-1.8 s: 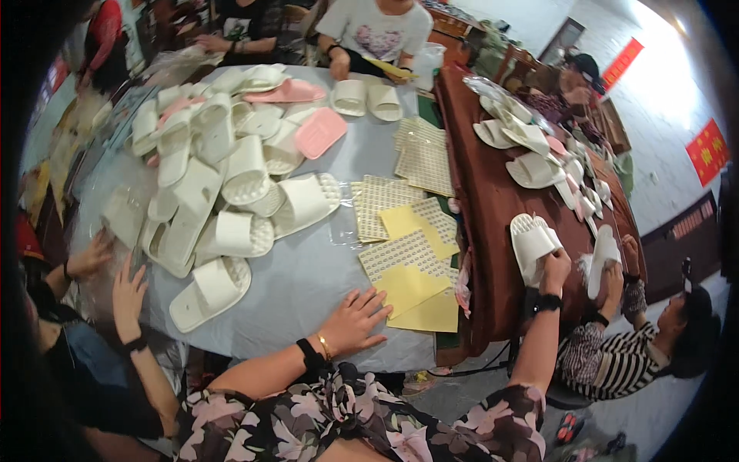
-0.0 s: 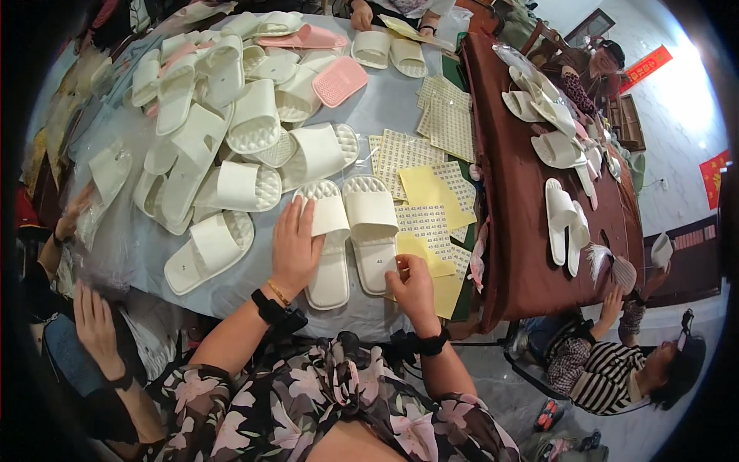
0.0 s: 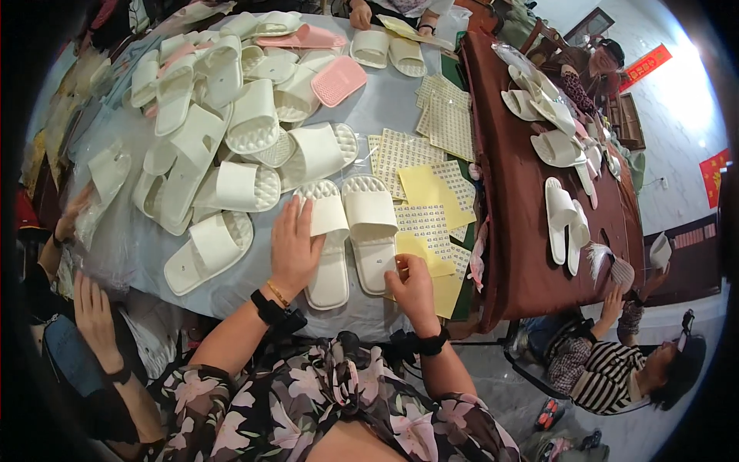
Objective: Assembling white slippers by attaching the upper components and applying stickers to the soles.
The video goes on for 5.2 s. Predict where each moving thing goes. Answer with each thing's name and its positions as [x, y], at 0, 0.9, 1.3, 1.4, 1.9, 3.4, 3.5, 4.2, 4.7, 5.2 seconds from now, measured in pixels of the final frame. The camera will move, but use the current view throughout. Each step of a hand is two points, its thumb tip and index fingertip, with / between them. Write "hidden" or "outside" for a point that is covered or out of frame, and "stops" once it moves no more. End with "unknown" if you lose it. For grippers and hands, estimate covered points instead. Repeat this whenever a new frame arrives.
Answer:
white slipper: [324, 243] [319, 229] [319, 235] [319, 231] [318, 232] [315, 228] [318, 229] [336, 228] stops
white slipper: [372, 233] [370, 231] [371, 237] [373, 234] [373, 231] [370, 230] [372, 227] [381, 225] [383, 220] [384, 218]
yellow sheet of size stickers: [424, 240] [422, 239] [421, 245] [423, 243] [424, 242] [423, 241] [424, 247] [433, 238] [430, 225] [433, 227]
left hand: [320, 236]/[310, 203] [362, 289]/[364, 258] [364, 296]/[361, 264] [365, 295]/[362, 262] [365, 296]/[370, 263] [363, 294]/[371, 263] [364, 296]/[369, 265] [377, 283]/[382, 252] [380, 282]/[384, 252] [379, 278]/[383, 248]
right hand: [389, 273]/[399, 258] [388, 272]/[397, 258] [427, 266]/[431, 258] [426, 265]/[431, 257] [390, 274]/[390, 264] [460, 235]/[462, 233] [460, 237]/[461, 234] [467, 233]/[466, 228] [465, 229]/[466, 224] [464, 225]/[464, 220]

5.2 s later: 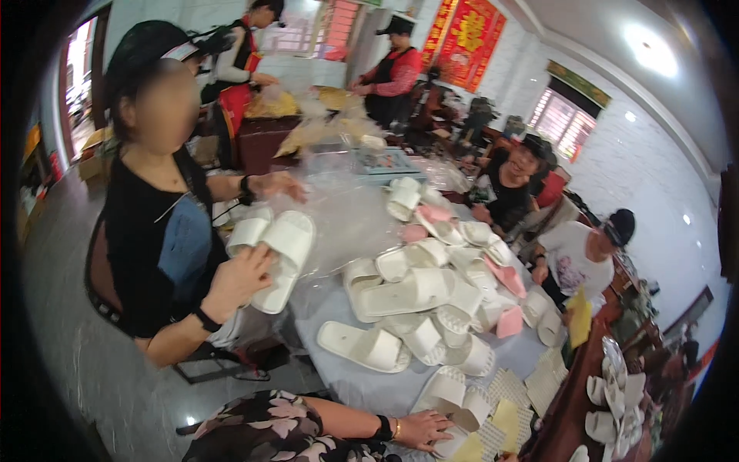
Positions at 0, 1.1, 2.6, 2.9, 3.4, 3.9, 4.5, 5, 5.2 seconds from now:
left hand: [431, 449]/[450, 434] [420, 449]/[440, 435] [417, 447]/[438, 435] [433, 437]/[456, 420] [450, 406]/[474, 395] [462, 410]/[480, 397] [436, 440]/[452, 431] [436, 441]/[453, 431] unknown
right hand: [500, 456]/[502, 453] [492, 458]/[494, 457] [482, 415]/[504, 405] [478, 413]/[490, 400] [476, 411]/[484, 398] [511, 442]/[513, 437] [493, 452]/[496, 450] stops

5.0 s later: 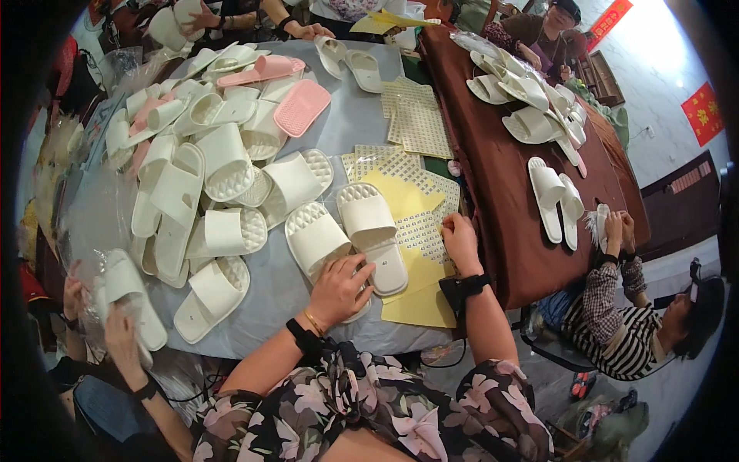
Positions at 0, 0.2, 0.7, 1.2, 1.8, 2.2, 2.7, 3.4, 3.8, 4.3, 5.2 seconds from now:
white slipper: [321, 249] [321, 249] [320, 248] [319, 247] [319, 251] [320, 250] [319, 249] [319, 251] [321, 250] [321, 253] [298, 264]
yellow sheet of size stickers: [420, 247] [422, 246] [421, 248] [422, 246] [419, 247] [418, 241] [418, 241] [418, 241] [418, 241] [411, 265] [408, 263]
right hand: [444, 229]/[446, 223] [445, 229]/[447, 223] [446, 228]/[448, 221] [447, 230]/[449, 221] [428, 248]/[431, 243] [393, 272]/[395, 264] [394, 270]/[394, 259] [399, 264]/[401, 244] [402, 255]/[402, 243] [410, 249]/[406, 245] [411, 246]/[409, 244]

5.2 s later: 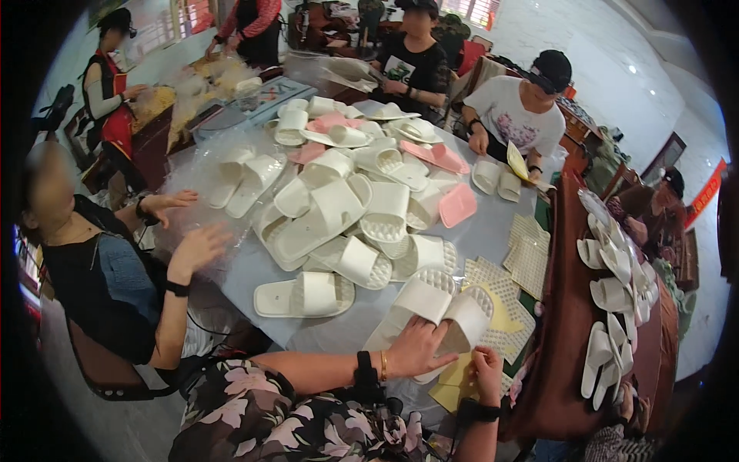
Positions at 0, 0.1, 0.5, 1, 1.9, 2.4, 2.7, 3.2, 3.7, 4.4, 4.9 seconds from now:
white slipper: [413, 314] [401, 292] [368, 178] [318, 176] stops
white slipper: [460, 329] [453, 302] [389, 203] [358, 162] stops
white slipper: [596, 358] [596, 358] [596, 358] [596, 358] [597, 353] [547, 363] [445, 334] [419, 330] [421, 324] stops
white slipper: [612, 370] [612, 370] [612, 370] [612, 370] [615, 363] [563, 361] [483, 329] [455, 340] stops
left hand: [456, 352]/[443, 317] [452, 325]/[436, 289] [394, 236]/[388, 206] [425, 393]/[442, 371] [437, 394]/[451, 371] [437, 392]/[452, 367] [413, 346]/[413, 314] [400, 349]/[409, 315] [422, 374]/[439, 363] [426, 382]/[450, 365] [425, 382]/[443, 367]
right hand: [475, 351]/[474, 349] [475, 351]/[474, 349] [472, 351]/[470, 348] [485, 351]/[482, 345] [595, 351]/[598, 347] [550, 376]/[555, 360] [450, 359]/[465, 335] [472, 362]/[479, 349] [463, 368]/[475, 355] [460, 368]/[468, 354] [459, 368]/[468, 354]

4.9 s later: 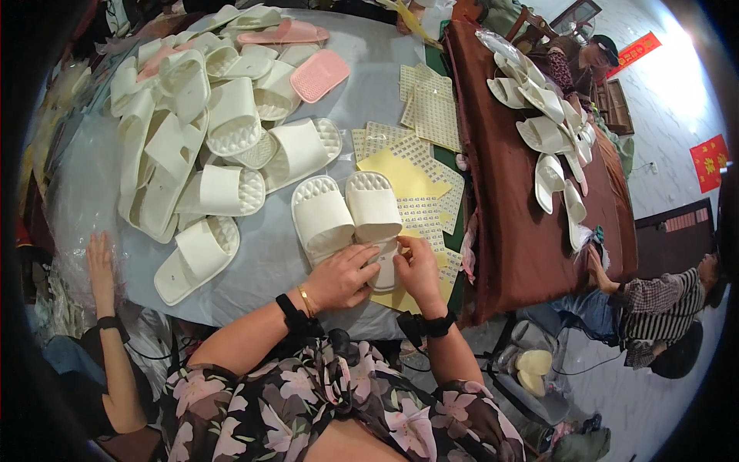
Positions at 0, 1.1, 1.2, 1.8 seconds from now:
right hand: [396, 257]/[400, 239] [418, 248]/[419, 240] [425, 245]/[426, 237] [449, 226]/[451, 220]

